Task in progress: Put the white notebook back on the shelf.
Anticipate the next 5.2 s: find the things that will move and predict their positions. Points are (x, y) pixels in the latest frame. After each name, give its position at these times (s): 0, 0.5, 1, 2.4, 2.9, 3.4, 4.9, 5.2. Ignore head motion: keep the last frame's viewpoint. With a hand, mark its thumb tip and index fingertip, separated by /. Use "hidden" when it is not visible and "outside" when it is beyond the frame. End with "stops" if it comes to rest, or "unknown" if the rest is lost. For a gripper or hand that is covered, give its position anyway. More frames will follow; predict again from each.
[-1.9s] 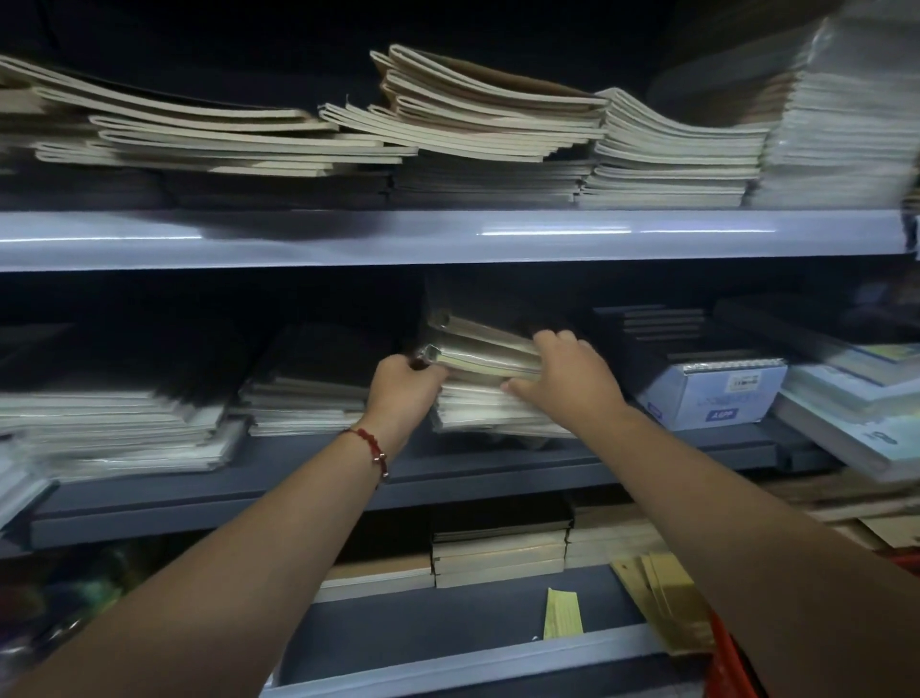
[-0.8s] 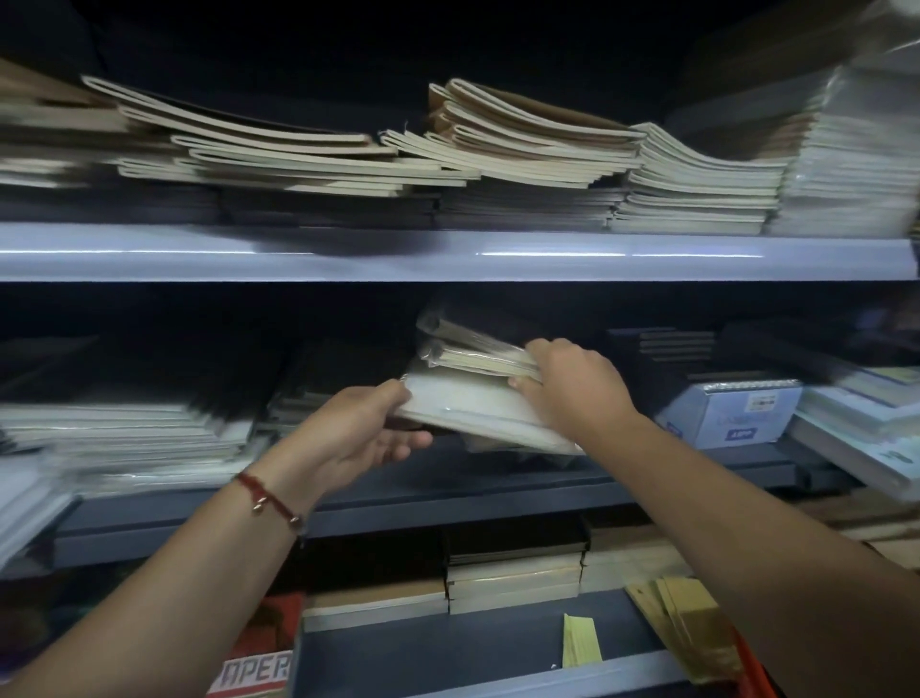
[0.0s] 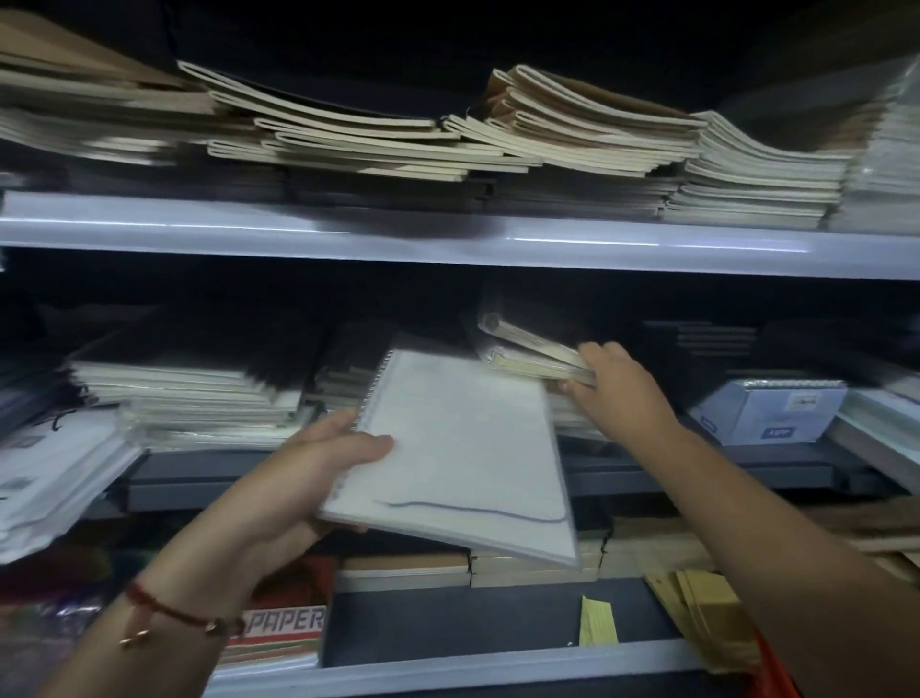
white spiral notebook with straight elastic band: (460, 449) (384, 447) (364, 425) (212, 365) (215, 345) (171, 354) stops
plastic-wrapped notebook with dark cover: (535, 337) (543, 336) (561, 339) (561, 339) (561, 339) (561, 339) (548, 330) (538, 336)
left hand: (397, 449)/(408, 426) (306, 461)/(330, 418) (261, 456)/(278, 414) (128, 426)/(131, 404) (143, 414)/(120, 372) (225, 432)/(220, 394) (522, 373)/(508, 381) (496, 375)/(498, 375)
right hand: (561, 383)/(576, 356) (555, 376)/(577, 320) (411, 461)/(402, 419) (221, 418)/(198, 393) (211, 424)/(192, 361) (254, 440)/(247, 384) (589, 338)/(597, 366) (573, 356)/(584, 373)

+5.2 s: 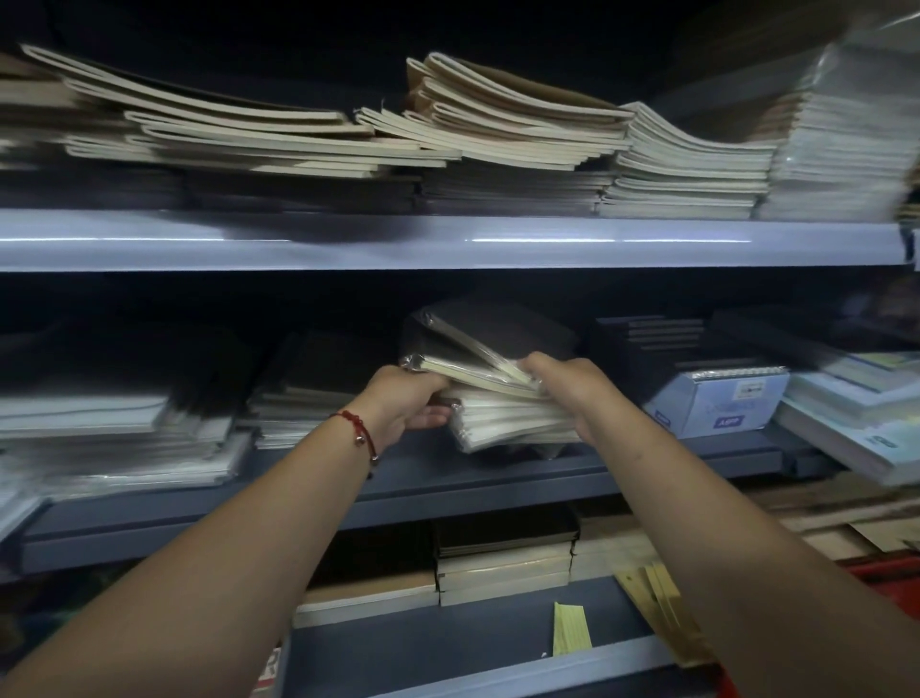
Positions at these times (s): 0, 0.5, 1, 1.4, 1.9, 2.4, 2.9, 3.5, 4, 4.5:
white spiral notebook with curved elastic band: (489, 396) (474, 389) (449, 386) (426, 404) (307, 429) (264, 446) (175, 451) (71, 424) (78, 388) (101, 377)
left hand: (445, 384)/(446, 385) (428, 380)/(434, 382) (379, 364)/(391, 363) (379, 389)/(364, 385) (202, 455)/(215, 439) (146, 505)/(159, 467) (30, 514)/outside outside (23, 464)/(12, 429) (52, 449)/(28, 404)
right hand: (522, 359)/(536, 376) (482, 395)/(512, 359) (494, 374)/(503, 351) (486, 380)/(497, 356) (492, 391)/(504, 365) (349, 430)/(373, 385) (259, 493)/(278, 407) (83, 472)/(112, 446) (106, 438)/(115, 382) (107, 442)/(135, 376)

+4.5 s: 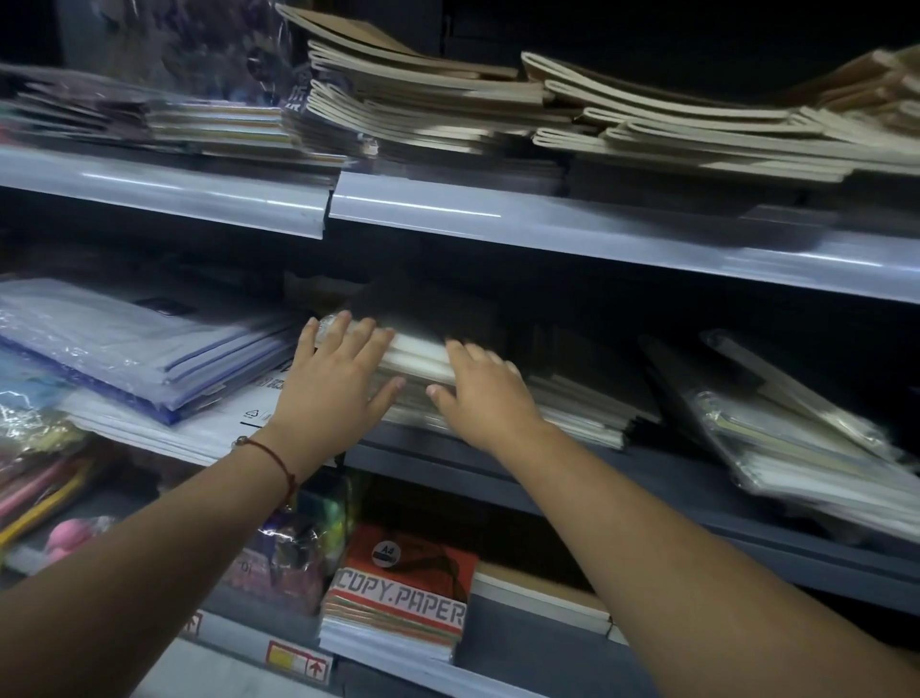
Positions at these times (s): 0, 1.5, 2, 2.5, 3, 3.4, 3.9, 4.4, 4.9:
white spiral notebook with curved elastic band: (417, 328) (379, 323) stops
white lined spiral notebook: hidden hidden hidden (773, 450) (751, 442) (741, 450) (628, 443) (578, 426) (521, 412)
plastic-wrapped notebook with yellowish pages: (783, 429) (766, 411) (741, 403) (733, 400) (733, 388) (729, 393) (726, 404) (746, 421) (746, 421)
plastic-wrapped notebook with dark cover: (802, 391) (794, 387) (791, 384) (781, 383) (778, 372) (772, 374) (768, 384) (792, 395) (792, 395)
left hand: (398, 378)/(379, 338) (803, 440)/(764, 451) (743, 438)/(736, 453) (755, 434)/(742, 442) (699, 431)/(700, 426) (690, 433)/(687, 430) (530, 441)/(541, 438) (479, 455)/(494, 426) (440, 442)/(422, 374)
right hand: (429, 384)/(449, 334) (842, 406)/(846, 448) (770, 434)/(814, 414) (779, 438)/(810, 403) (810, 425)/(811, 420) (814, 427)/(804, 412) (802, 443)/(807, 417) (651, 459)/(647, 432) (581, 473)/(571, 402)

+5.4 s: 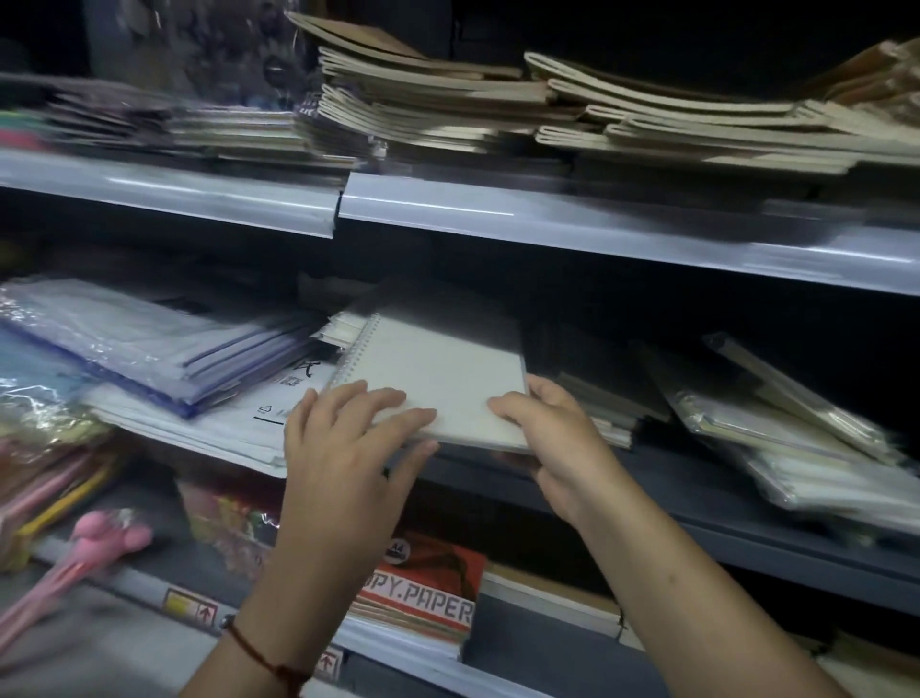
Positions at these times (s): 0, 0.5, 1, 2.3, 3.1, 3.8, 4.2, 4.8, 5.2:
white lined spiral notebook: (436, 371) (419, 344) (422, 316) (395, 317) stops
white grid spiral notebook: hidden hidden hidden hidden (717, 462) (710, 454) (652, 459) (558, 423) (553, 405)
plastic-wrapped notebook with yellowish pages: (755, 420) (755, 420) (755, 420) (743, 415) (717, 409) (725, 399) (735, 407) (751, 417) (751, 417)
left hand: (425, 439)/(422, 420) (391, 383)/(394, 371) (400, 353)/(401, 340) (801, 451)/(772, 487) (690, 450)/(694, 457) (690, 436)/(678, 440) (616, 436)/(622, 437) (505, 428)/(519, 417) (477, 423)/(488, 403)
right hand: (488, 397)/(490, 377) (456, 401)/(444, 364) (440, 384)/(452, 328) (816, 470)/(791, 434) (775, 434)/(759, 426) (800, 425)/(771, 429) (812, 437)/(782, 437) (673, 450)/(651, 435) (636, 450)/(656, 387)

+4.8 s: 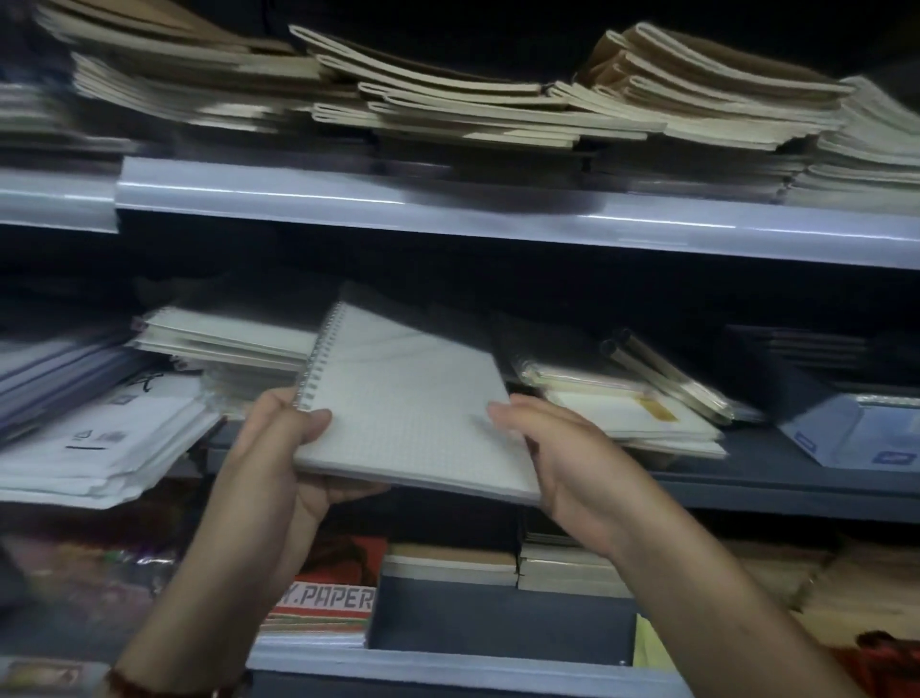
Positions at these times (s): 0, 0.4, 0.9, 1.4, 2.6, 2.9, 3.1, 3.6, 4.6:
white grid spiral notebook: (413, 400) (404, 383) (283, 363) (249, 335) (255, 314) stops
white spiral notebook with yellow sticker: (618, 412) (618, 412) (618, 412) (618, 412) (618, 412) (618, 412) (618, 412) (621, 412) (580, 423)
left hand: (322, 413)/(332, 400) (294, 412)/(307, 391) (209, 419)/(124, 364) (199, 381)/(184, 359) (392, 428)/(393, 394) (564, 428)/(558, 428) (584, 395)/(581, 426) (569, 409)/(556, 419) (535, 421)/(544, 421)
right hand: (485, 408)/(477, 398) (456, 414)/(477, 353) (319, 383)/(317, 359) (275, 398)/(261, 362) (413, 410)/(413, 377) (571, 431)/(563, 414) (589, 434)/(575, 430) (577, 387)/(570, 380) (601, 401)/(622, 398)

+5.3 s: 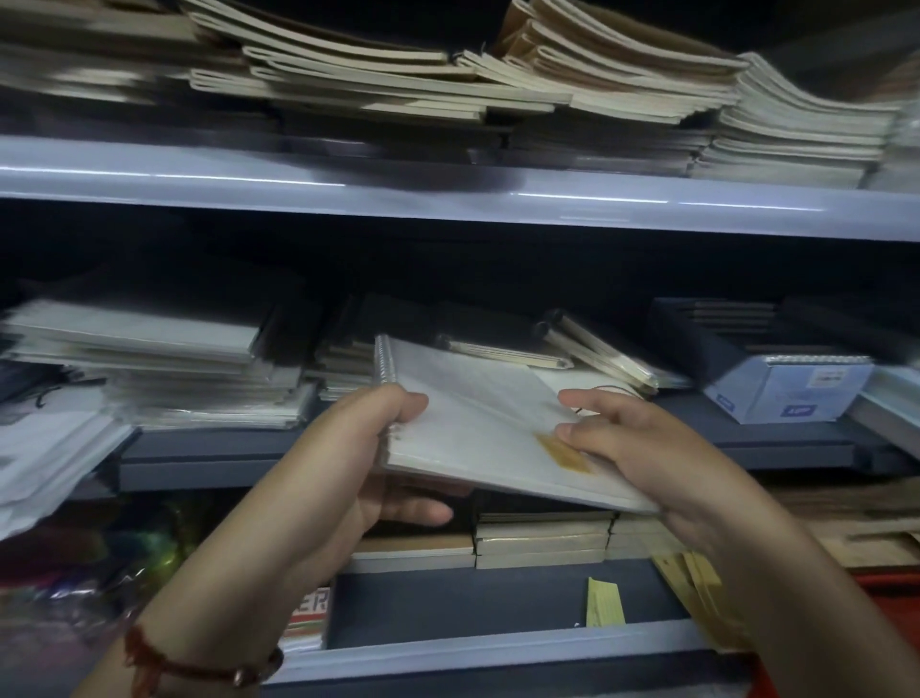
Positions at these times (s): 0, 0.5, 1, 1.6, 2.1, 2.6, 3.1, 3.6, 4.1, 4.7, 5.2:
white spiral notebook with yellow sticker: (489, 425) (386, 400) (220, 369) (166, 335) (188, 307) (205, 311) stops
white spiral notebook with black elastic band: (582, 386) (582, 386) (582, 386) (582, 386) (582, 386) (582, 386) (582, 386) (554, 393) (551, 408) (551, 499) (481, 519)
left hand: (428, 404)/(452, 409) (286, 434)/(313, 379) (90, 422)/(31, 378) (113, 403)/(108, 379) (153, 367)/(147, 332) (182, 401)/(165, 348) (497, 392)/(483, 392) (531, 411)/(509, 400) (479, 348)/(479, 368) (512, 426)/(502, 385) (425, 429)/(422, 410)
right hand: (551, 427)/(551, 395) (466, 416)/(466, 371) (292, 368)/(307, 339) (193, 397)/(188, 361) (224, 341)/(217, 322) (273, 372)/(276, 326) (534, 432)/(537, 395) (570, 437)/(573, 391) (614, 461)/(579, 409) (598, 611)/(575, 526) (563, 576)/(542, 536)

